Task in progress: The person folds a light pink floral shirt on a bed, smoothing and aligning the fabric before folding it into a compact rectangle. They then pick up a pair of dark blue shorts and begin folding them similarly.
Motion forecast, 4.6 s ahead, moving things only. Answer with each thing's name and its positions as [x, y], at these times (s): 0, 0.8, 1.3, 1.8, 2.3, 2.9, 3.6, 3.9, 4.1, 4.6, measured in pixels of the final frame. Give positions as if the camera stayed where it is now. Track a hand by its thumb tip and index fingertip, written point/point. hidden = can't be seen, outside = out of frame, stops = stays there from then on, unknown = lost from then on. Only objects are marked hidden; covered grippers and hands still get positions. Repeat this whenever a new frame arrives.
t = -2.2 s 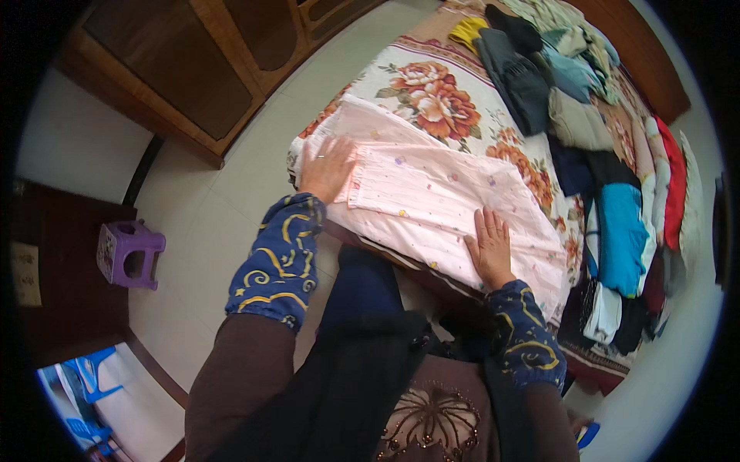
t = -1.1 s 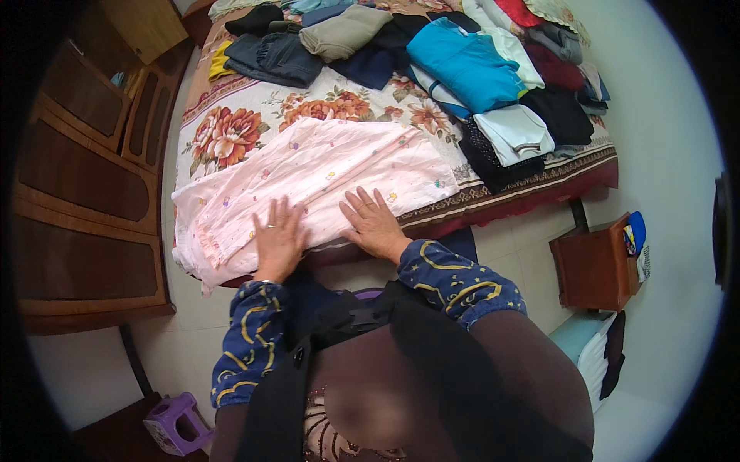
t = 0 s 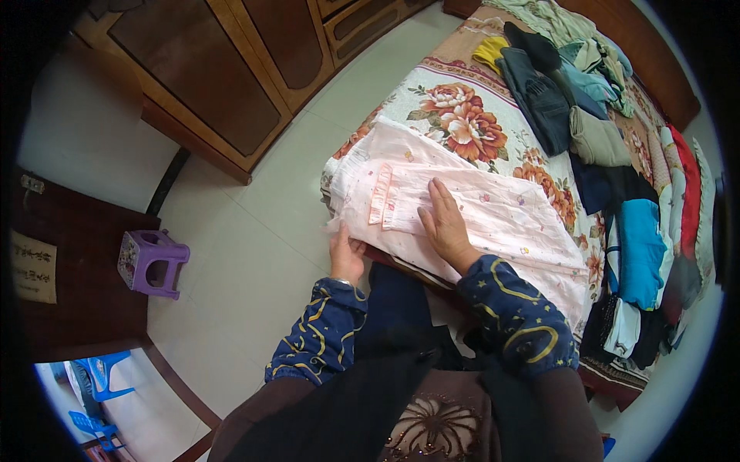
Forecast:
light pink floral shirt: [462, 219] [470, 223] [466, 224] [486, 228] [493, 235] [482, 239] [482, 235] [469, 245] [489, 243] [475, 228]
left hand: [342, 224]/[348, 221] [351, 187]/[367, 173] [345, 188]/[365, 179] [442, 200]/[438, 171] [462, 238]/[473, 216] [450, 243]/[465, 228] [454, 268]/[471, 243] [450, 275]/[469, 251] [448, 269]/[464, 246] [415, 202]/[406, 188]
right hand: [422, 213]/[433, 185] [435, 180]/[427, 175] [440, 176]/[427, 174] [430, 188]/[421, 182] [476, 223]/[457, 211] [457, 235]/[432, 227] [416, 193]/[421, 169] [485, 182]/[497, 164] [478, 196]/[498, 175] [445, 218]/[468, 203]

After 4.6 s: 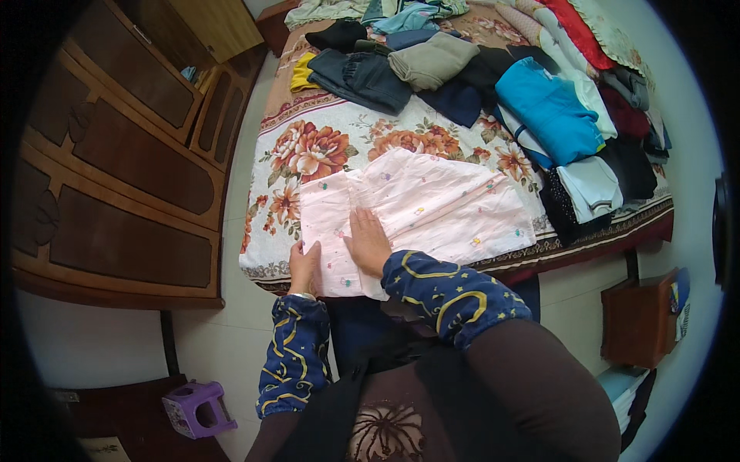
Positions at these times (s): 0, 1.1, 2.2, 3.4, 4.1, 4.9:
light pink floral shirt: [407, 214] [437, 211] [436, 225] [458, 219] [472, 217] [468, 221]
left hand: [316, 243]/[306, 237] [372, 234]/[346, 218] [388, 266]/[378, 248] [446, 227]/[444, 198] [469, 243]/[467, 212] [460, 228]/[457, 199]
right hand: [344, 238]/[353, 212] [431, 212]/[417, 212] [396, 247]/[403, 221] [459, 214]/[434, 208] [521, 226]/[489, 217] [499, 248]/[501, 235]

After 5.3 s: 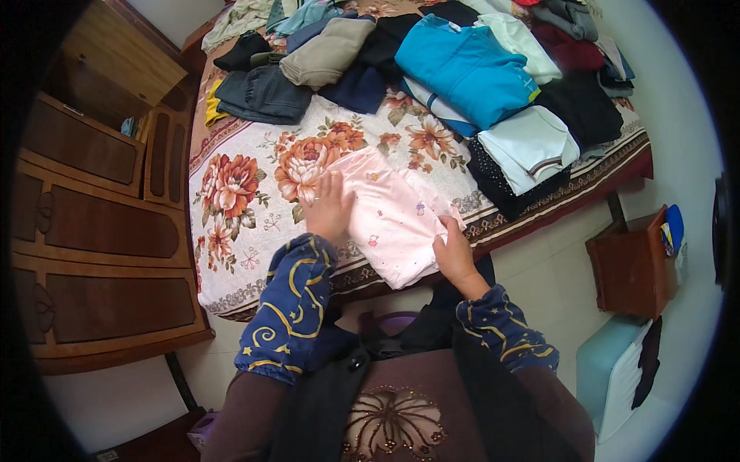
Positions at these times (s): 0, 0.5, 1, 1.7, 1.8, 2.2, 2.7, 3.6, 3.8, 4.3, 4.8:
light pink floral shirt: [388, 216] [390, 215] [379, 210] [366, 236] [371, 235] [366, 234] [360, 205] [357, 220] [353, 220] [364, 226] [363, 221]
left hand: [352, 196]/[336, 176] [359, 221]/[352, 217] [360, 203]/[348, 181] [360, 253]/[344, 226] [359, 255]/[343, 228] [312, 256]/[317, 254] [301, 222]/[297, 211] [336, 265]/[321, 248] [324, 268]/[287, 249] [326, 277]/[320, 262] [349, 254]/[340, 224]
right hand: [437, 236]/[443, 217] [443, 233]/[451, 212] [414, 239]/[433, 207] [363, 228]/[360, 196] [380, 203]/[382, 172] [398, 190]/[425, 162] [415, 190]/[425, 170] [380, 246]/[362, 231] [377, 243]/[363, 229] [368, 272]/[360, 252] [383, 210]/[385, 183]

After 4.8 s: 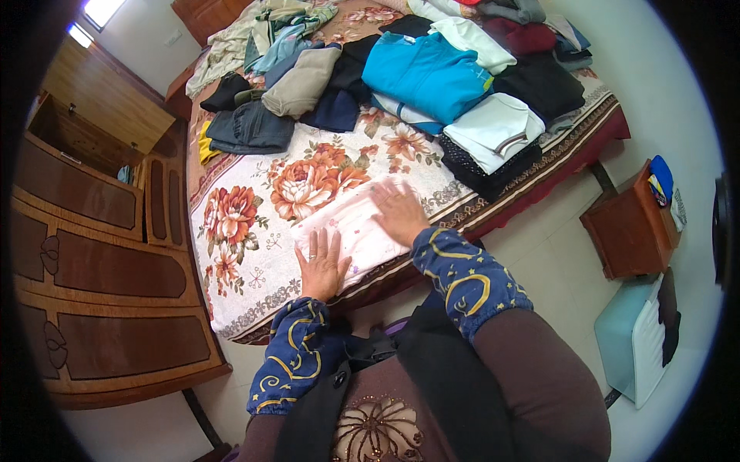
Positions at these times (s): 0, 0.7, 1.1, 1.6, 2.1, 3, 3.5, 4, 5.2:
light pink floral shirt: [356, 229] [358, 221] [358, 228] [357, 225] [349, 199] [345, 234] stops
left hand: [348, 261]/[336, 235] [365, 257]/[351, 227] [372, 273]/[351, 238] [349, 260]/[350, 240] [318, 222]/[320, 207] [340, 251]/[334, 248] [335, 236]/[341, 240] [312, 238]/[316, 242] [328, 252]/[328, 253]
right hand: [373, 215]/[371, 191] [349, 232]/[343, 212] [396, 194]/[402, 172] [413, 214]/[414, 209] [411, 204]/[415, 192] [352, 249]/[354, 233] [346, 235]/[343, 241] [340, 248]/[334, 245] [339, 255]/[331, 248]

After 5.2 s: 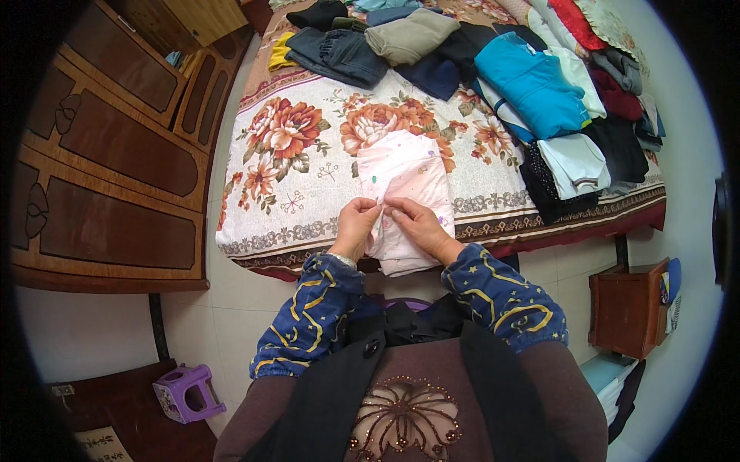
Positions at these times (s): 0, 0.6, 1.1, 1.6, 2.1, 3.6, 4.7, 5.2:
light pink floral shirt: [405, 196] [405, 196] [406, 197] [405, 193] [405, 192] [407, 203] [404, 201] [404, 162]
left hand: [380, 205]/[378, 206] [377, 210]/[377, 210] [365, 207]/[364, 207] [405, 216]/[406, 204] [381, 172]/[375, 167] [401, 207]/[401, 181] [377, 197]/[352, 179] [392, 158]/[393, 127]
right hand: [392, 213]/[385, 202] [390, 216]/[385, 207] [389, 217]/[384, 204] [385, 251]/[381, 240] [395, 215]/[398, 192] [415, 165]/[429, 144] [434, 219]/[450, 205] [414, 194]/[413, 185]

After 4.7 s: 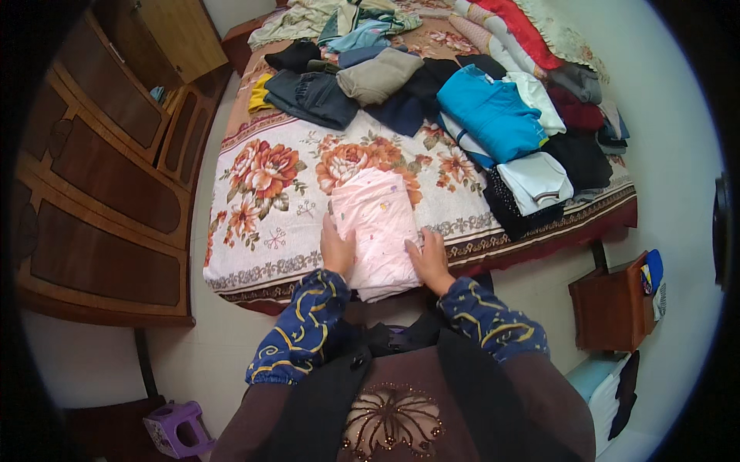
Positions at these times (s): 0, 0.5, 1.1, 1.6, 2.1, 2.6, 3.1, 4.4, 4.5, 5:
light pink floral shirt: [377, 232] [374, 196] [402, 223] [398, 223] [398, 223] [390, 228] [397, 217] [411, 219] [410, 222] [410, 215]
left hand: [352, 231]/[328, 215] [363, 193]/[362, 165] [385, 240]/[384, 219] [384, 249]/[379, 222] [383, 246]/[377, 220] [352, 241]/[320, 235] [348, 210]/[328, 179] [371, 247]/[377, 235] [377, 257]/[383, 245] [376, 274]/[385, 258]
right hand: [407, 247]/[421, 232] [385, 225]/[384, 216] [389, 238]/[384, 218] [409, 194]/[416, 176] [386, 231]/[386, 208] [420, 205]/[446, 187] [451, 213]/[473, 198] [419, 211]/[403, 209] [415, 215]/[405, 212] [416, 230]/[419, 210]

